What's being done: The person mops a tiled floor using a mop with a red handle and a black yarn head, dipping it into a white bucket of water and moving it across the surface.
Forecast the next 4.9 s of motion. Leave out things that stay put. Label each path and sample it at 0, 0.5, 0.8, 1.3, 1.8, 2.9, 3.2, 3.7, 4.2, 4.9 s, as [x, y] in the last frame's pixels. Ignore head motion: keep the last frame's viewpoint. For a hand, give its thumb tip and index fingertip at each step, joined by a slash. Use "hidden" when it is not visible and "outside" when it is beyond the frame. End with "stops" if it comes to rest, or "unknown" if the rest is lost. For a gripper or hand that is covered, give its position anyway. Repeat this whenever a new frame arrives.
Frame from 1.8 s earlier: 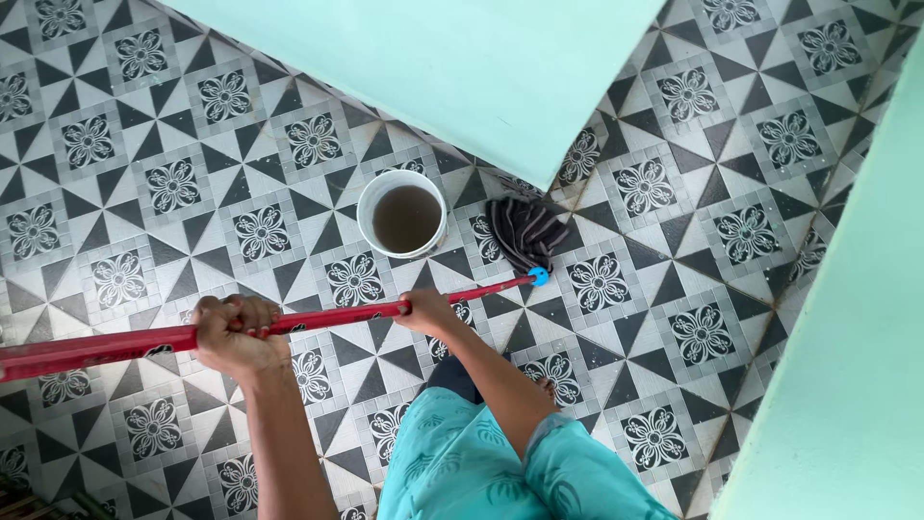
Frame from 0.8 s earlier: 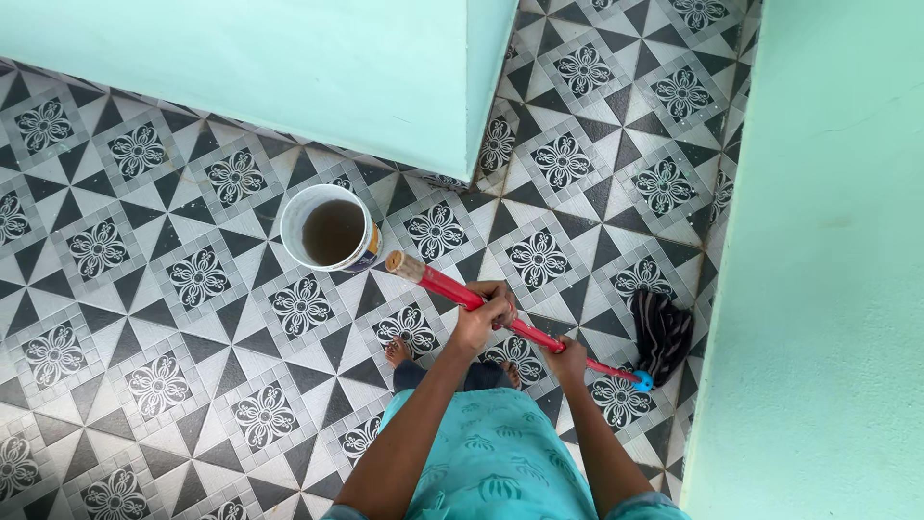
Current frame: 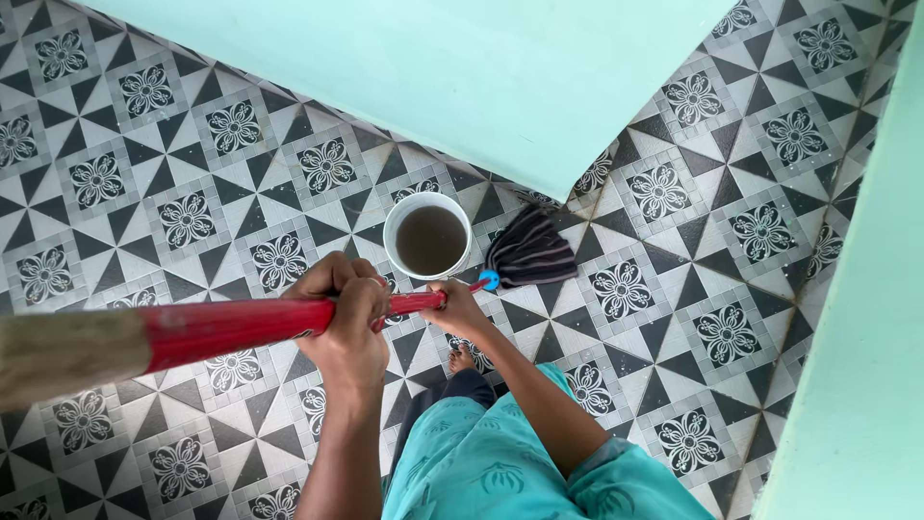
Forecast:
red-handled mop with black yarn head: [427, 300] [488, 281] [612, 282] [734, 382] [586, 314] [573, 375] [678, 487] outside [679, 394] [573, 268]
left hand: [370, 285]/[353, 309] [435, 242]/[420, 255] [581, 243]/[567, 249] [755, 362]/[732, 350] [562, 288]/[537, 290] [505, 316]/[494, 324] [676, 448]/[661, 445] outside [720, 369]/[695, 365] [576, 153]/[553, 167]
right hand: [425, 315]/[434, 309] [484, 293]/[486, 294] [593, 297]/[596, 297] [703, 382]/[712, 386] [576, 313]/[582, 317] [551, 375]/[561, 373] [638, 459]/[652, 468] [636, 511]/outside [638, 357]/[644, 373] [538, 265]/[547, 268]

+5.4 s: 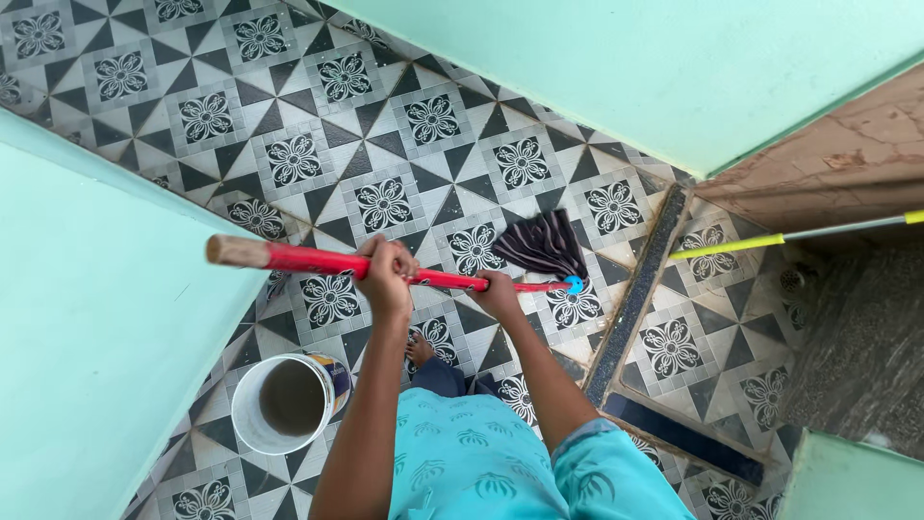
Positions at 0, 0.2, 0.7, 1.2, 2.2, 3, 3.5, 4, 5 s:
red-handled mop with black yarn head: [472, 283] [519, 314] [502, 367] [369, 287] [320, 372] [434, 453] [279, 398] [62, 458] [445, 500]
left hand: [394, 245]/[390, 263] [474, 269]/[461, 291] [483, 317]/[467, 330] [301, 273]/[293, 293] [142, 369]/[148, 397] [381, 435]/[353, 456] [148, 411]/[125, 443] outside [358, 483]/[348, 509]
right hand: [467, 289]/[476, 286] [504, 311]/[516, 314] [485, 357]/[493, 363] [383, 275]/[399, 281] [330, 367]/[340, 356] [436, 426]/[454, 433] [320, 373]/[329, 373] [131, 439]/[143, 423] [448, 478]/[463, 474]

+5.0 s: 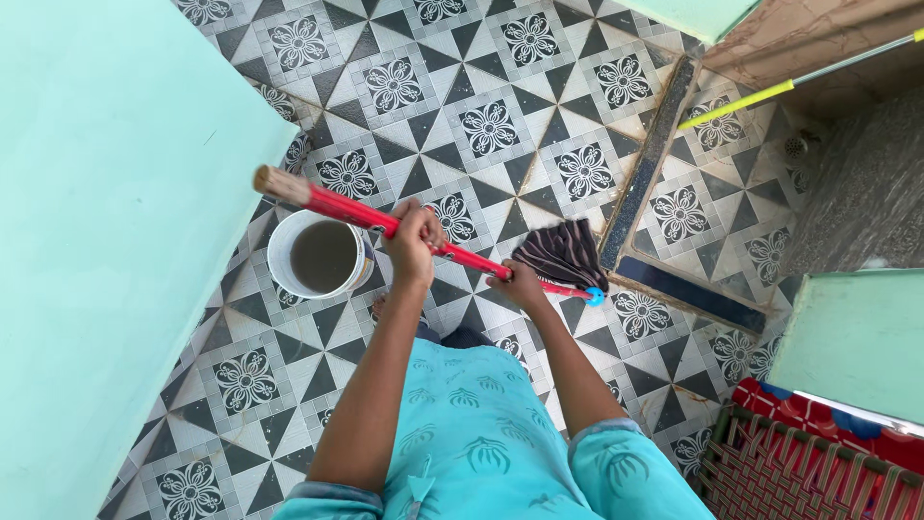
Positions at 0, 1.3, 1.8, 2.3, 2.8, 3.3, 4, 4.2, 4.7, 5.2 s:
red-handled mop with black yarn head: [494, 269] [212, 204] [347, 279] [566, 321] [644, 368] [497, 302] [267, 305] [340, 307] [616, 343] [551, 335]
left hand: [424, 208]/[416, 229] [46, 167]/[29, 204] [147, 237]/[148, 273] [498, 250]/[491, 268] [639, 330]/[613, 337] [439, 283]/[417, 309] outside [133, 272]/[133, 304] [584, 307]/[574, 322] [526, 303]/[498, 307]
right hand: [488, 282]/[501, 280] [249, 230]/[254, 218] [359, 291]/[359, 287] [555, 330]/[555, 325] [612, 362]/[627, 363] [481, 289]/[499, 300] [281, 321]/[283, 313] [348, 321]/[349, 316] [598, 344]/[604, 345] [527, 332]/[536, 335]

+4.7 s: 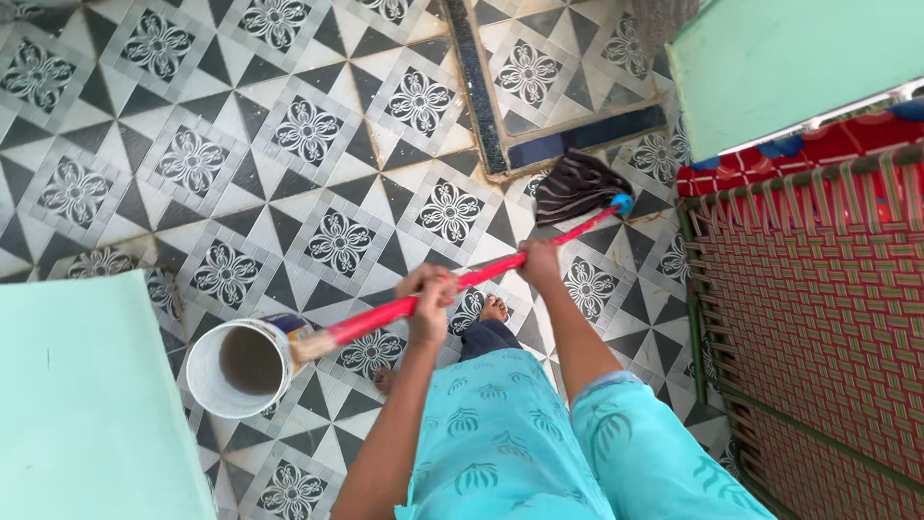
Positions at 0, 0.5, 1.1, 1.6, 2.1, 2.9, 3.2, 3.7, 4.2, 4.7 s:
red-handled mop with black yarn head: [511, 261] [438, 311] [547, 232] [574, 232] [376, 346] outside [176, 484] [385, 346] [446, 311] [210, 346]
left hand: [438, 273]/[439, 293] [346, 341]/[326, 363] [497, 246]/[494, 260] [554, 252]/[533, 263] [296, 405]/[274, 430] outside outside [261, 363]/[264, 378] [393, 301]/[379, 320] [121, 441]/[127, 458]
right hand: [514, 260]/[519, 257] [441, 305]/[449, 302] [547, 234]/[545, 232] [559, 231]/[578, 231] [383, 310]/[404, 324] [163, 472]/[167, 461] [227, 445]/[230, 432] [400, 341]/[409, 326] [444, 284]/[463, 290] [239, 309]/[244, 298]

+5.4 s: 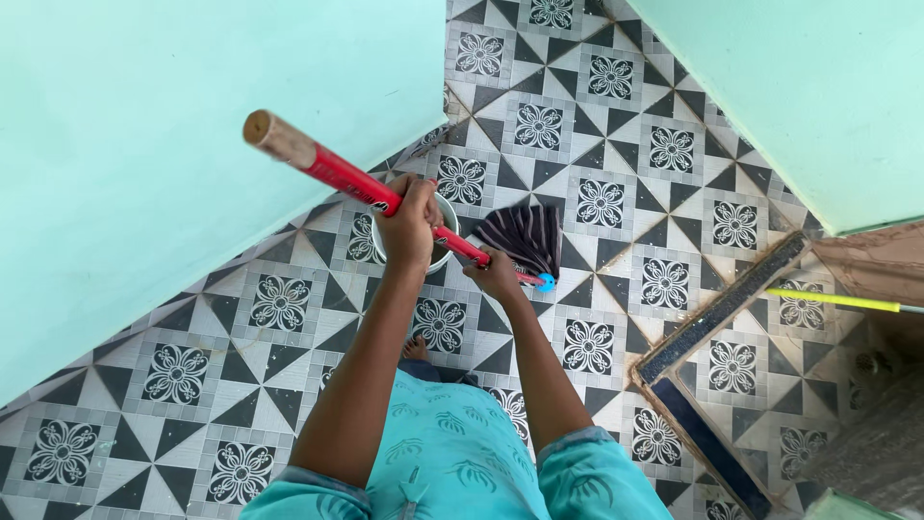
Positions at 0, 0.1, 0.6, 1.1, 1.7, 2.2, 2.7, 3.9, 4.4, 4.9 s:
red-handled mop with black yarn head: [474, 254] [497, 273] [563, 365] [505, 227] [390, 194] [560, 154] [656, 181] [477, 127] [586, 103] [715, 156]
left hand: [428, 179]/[418, 205] [464, 192]/[455, 215] [585, 305]/[567, 304] [492, 170]/[475, 178] [279, 132]/[286, 158] [512, 110]/[502, 120] [672, 110]/[651, 100] [405, 90]/[400, 102] [538, 54]/[531, 65] [758, 82]/[737, 74]
right hand: [463, 272]/[474, 266] [482, 288]/[494, 280] [548, 359]/[560, 374] [505, 229]/[515, 238] [402, 224]/[400, 216] [555, 186]/[553, 179] [622, 214]/[630, 219] [461, 169]/[465, 164] [566, 133]/[568, 129] [673, 189]/[680, 196]

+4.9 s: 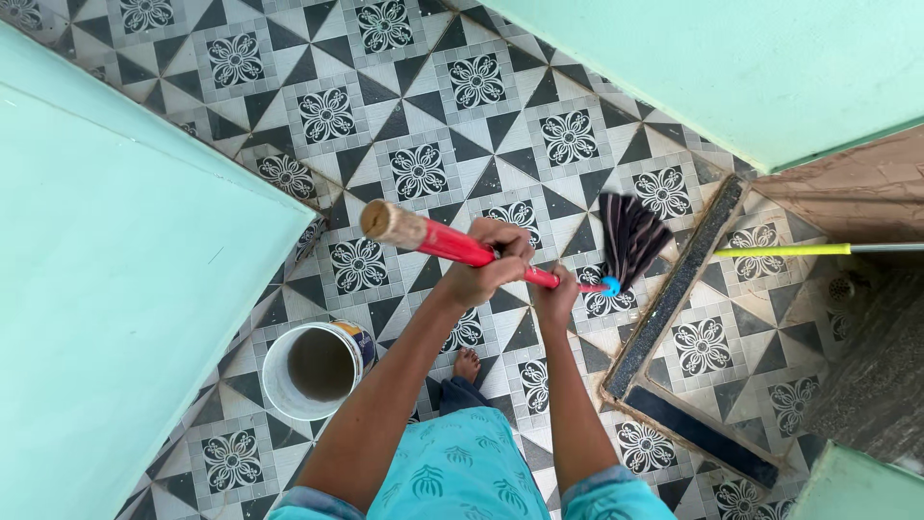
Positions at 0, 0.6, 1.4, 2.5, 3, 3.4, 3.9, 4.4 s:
red-handled mop with black yarn head: [543, 279] [445, 290] [157, 352] [455, 423] [192, 364] [140, 435] [366, 478] outside
left hand: [518, 266]/[491, 262] [395, 275]/[373, 290] outside [408, 396]/[386, 409] outside outside [234, 478]/[227, 497] [414, 517]/outside
right hand: [537, 275]/[547, 282] [462, 272]/[470, 283] [214, 329]/[222, 321] [459, 393]/[479, 403] [245, 328]/[251, 322] [200, 404]/[196, 383] [384, 441]/[396, 436] [448, 484]/[468, 490]

